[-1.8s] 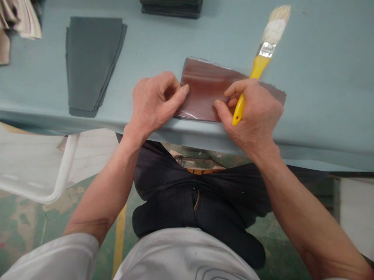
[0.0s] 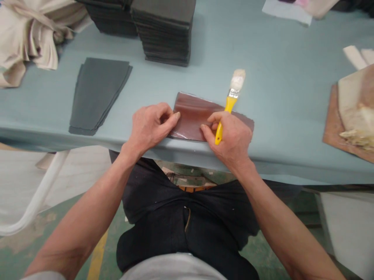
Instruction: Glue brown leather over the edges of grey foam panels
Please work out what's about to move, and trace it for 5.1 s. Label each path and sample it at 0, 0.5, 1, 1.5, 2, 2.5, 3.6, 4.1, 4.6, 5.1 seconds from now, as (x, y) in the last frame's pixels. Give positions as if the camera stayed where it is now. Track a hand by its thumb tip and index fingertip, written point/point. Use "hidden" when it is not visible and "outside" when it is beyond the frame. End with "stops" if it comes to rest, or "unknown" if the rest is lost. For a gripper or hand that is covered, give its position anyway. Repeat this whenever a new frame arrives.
yellow-handled glue brush: (231, 103) (231, 105) (230, 114) (234, 122) (232, 123) (228, 125) (262, 131) (313, 135) (319, 133) (321, 131)
right hand: (206, 125)/(208, 123) (203, 127)/(208, 125) (190, 148)/(206, 133) (192, 151)/(207, 136) (192, 151)/(205, 136) (198, 149)/(204, 135) (223, 149)/(229, 142) (354, 136)/(312, 128) (349, 120)/(310, 130) (358, 119)/(313, 130)

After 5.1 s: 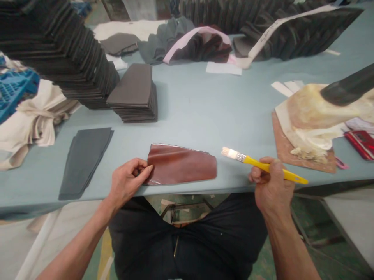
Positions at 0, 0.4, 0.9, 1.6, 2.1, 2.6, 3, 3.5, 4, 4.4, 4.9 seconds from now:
yellow-handled glue brush: (262, 166) (252, 162) (236, 154) (205, 151) (205, 148) (205, 146) (205, 145) (205, 147) (201, 148) (203, 149) (204, 150)
left hand: (152, 168)/(147, 172) (153, 165)/(148, 172) (154, 163)/(149, 170) (146, 162)/(146, 175) (148, 166)/(146, 176) (153, 173)/(148, 177) (151, 179)/(149, 176) (150, 181)/(149, 176) (148, 157)/(145, 172) (155, 159)/(152, 166) (154, 157)/(153, 160)
right hand: (276, 158)/(260, 163) (261, 154)/(250, 159) (229, 154)/(224, 150) (183, 167)/(189, 160) (182, 167)/(188, 161) (183, 167)/(188, 158) (182, 168)/(189, 155) (182, 167)/(189, 156) (178, 165)/(185, 157) (179, 165)/(187, 161) (179, 166)/(187, 162)

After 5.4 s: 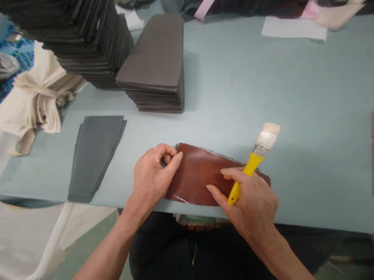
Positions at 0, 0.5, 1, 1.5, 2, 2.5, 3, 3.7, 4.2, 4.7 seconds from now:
yellow-handled glue brush: (253, 163) (253, 162) (252, 162) (253, 161) (248, 184) (232, 173) (247, 165) (250, 165) (255, 165) (261, 168)
left hand: (178, 155)/(175, 162) (176, 153)/(173, 161) (200, 172)/(205, 166) (205, 174)/(202, 146) (205, 172)/(201, 145) (204, 172)/(201, 145) (204, 171)/(200, 144) (212, 178)/(211, 147) (195, 170)/(190, 141) (190, 172)/(190, 145)
right hand: (212, 179)/(221, 173) (213, 178)/(221, 173) (212, 178)/(221, 173) (216, 177)/(222, 172) (219, 194)/(217, 190) (207, 190)/(209, 180) (216, 181)/(223, 169) (222, 180)/(227, 168) (223, 182)/(229, 167) (223, 184)/(226, 169)

